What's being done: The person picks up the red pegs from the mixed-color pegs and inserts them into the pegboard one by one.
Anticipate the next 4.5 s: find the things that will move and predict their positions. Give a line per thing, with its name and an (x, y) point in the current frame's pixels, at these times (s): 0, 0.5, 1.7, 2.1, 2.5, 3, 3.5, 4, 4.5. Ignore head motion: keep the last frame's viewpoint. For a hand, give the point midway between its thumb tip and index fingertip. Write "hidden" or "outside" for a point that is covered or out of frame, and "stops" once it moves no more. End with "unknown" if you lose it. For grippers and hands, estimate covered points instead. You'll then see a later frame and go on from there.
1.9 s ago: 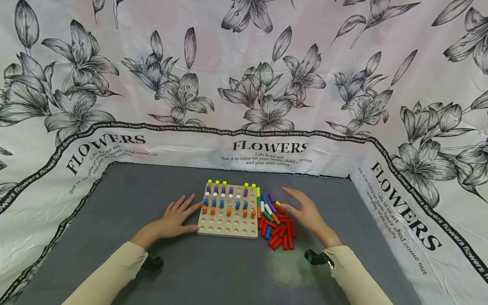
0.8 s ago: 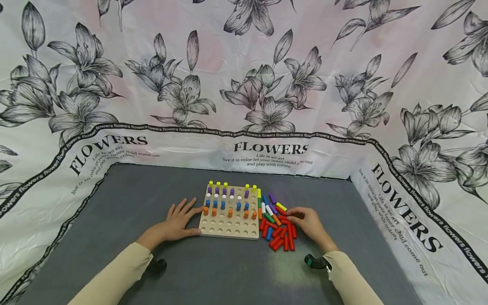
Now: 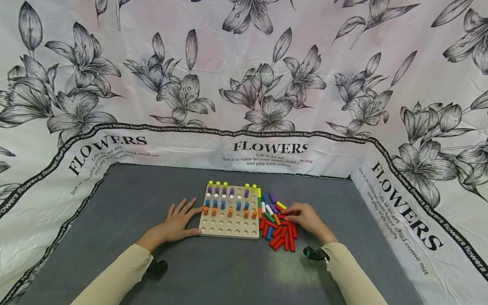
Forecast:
red peg: (282, 216) (282, 216) (280, 211) (276, 212) (272, 213) (267, 214) (263, 216) stops
right hand: (286, 215) (284, 216) (282, 212) (278, 212) (273, 214) (270, 214) (267, 218) (265, 217) (263, 217)

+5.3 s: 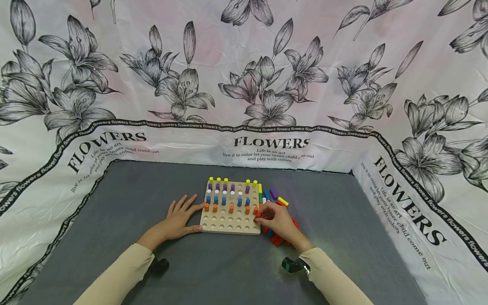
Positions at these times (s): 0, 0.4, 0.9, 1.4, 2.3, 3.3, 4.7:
right hand: (260, 217) (260, 217) (259, 218) (259, 217) (273, 204) (284, 201) (282, 203)

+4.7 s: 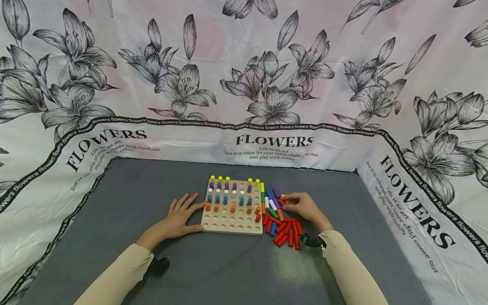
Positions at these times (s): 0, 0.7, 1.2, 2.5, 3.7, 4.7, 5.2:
red peg: (283, 203) (282, 202) (279, 200) (267, 205) (261, 205) (256, 209) (252, 211)
right hand: (284, 203) (285, 202) (281, 201) (269, 206) (263, 207) (257, 210) (255, 212)

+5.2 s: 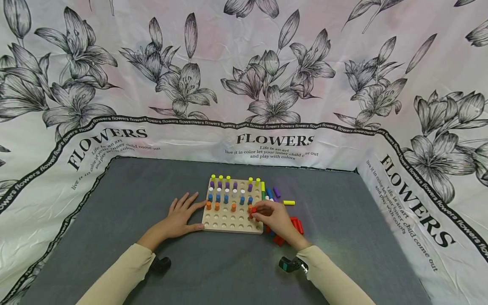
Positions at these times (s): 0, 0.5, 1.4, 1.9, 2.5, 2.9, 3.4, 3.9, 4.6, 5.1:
right hand: (255, 211) (254, 213) (254, 214) (254, 214) (258, 210) (261, 208) (271, 205) (282, 207) (291, 214) (290, 216)

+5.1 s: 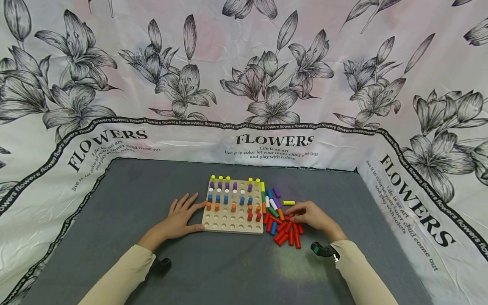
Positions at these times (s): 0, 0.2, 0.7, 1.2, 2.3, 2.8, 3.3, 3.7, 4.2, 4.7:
red peg: (288, 219) (288, 218) (287, 216) (287, 216) (282, 211) (276, 209) (267, 209) (261, 207) (257, 205) (254, 205)
right hand: (290, 216) (290, 216) (290, 216) (289, 215) (283, 212) (277, 210) (270, 209) (264, 208) (259, 207) (256, 205)

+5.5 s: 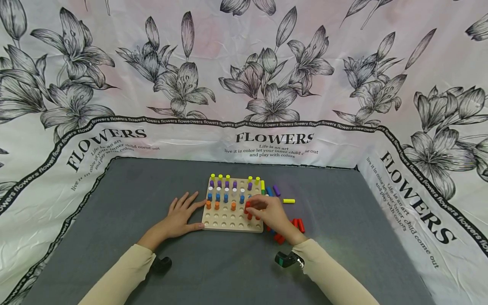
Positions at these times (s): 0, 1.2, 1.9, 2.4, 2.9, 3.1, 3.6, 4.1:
red peg: (248, 205) (244, 211) (242, 213) stops
right hand: (250, 206) (245, 211) (245, 212) (245, 212) (246, 210) (247, 209) (254, 204) (271, 202)

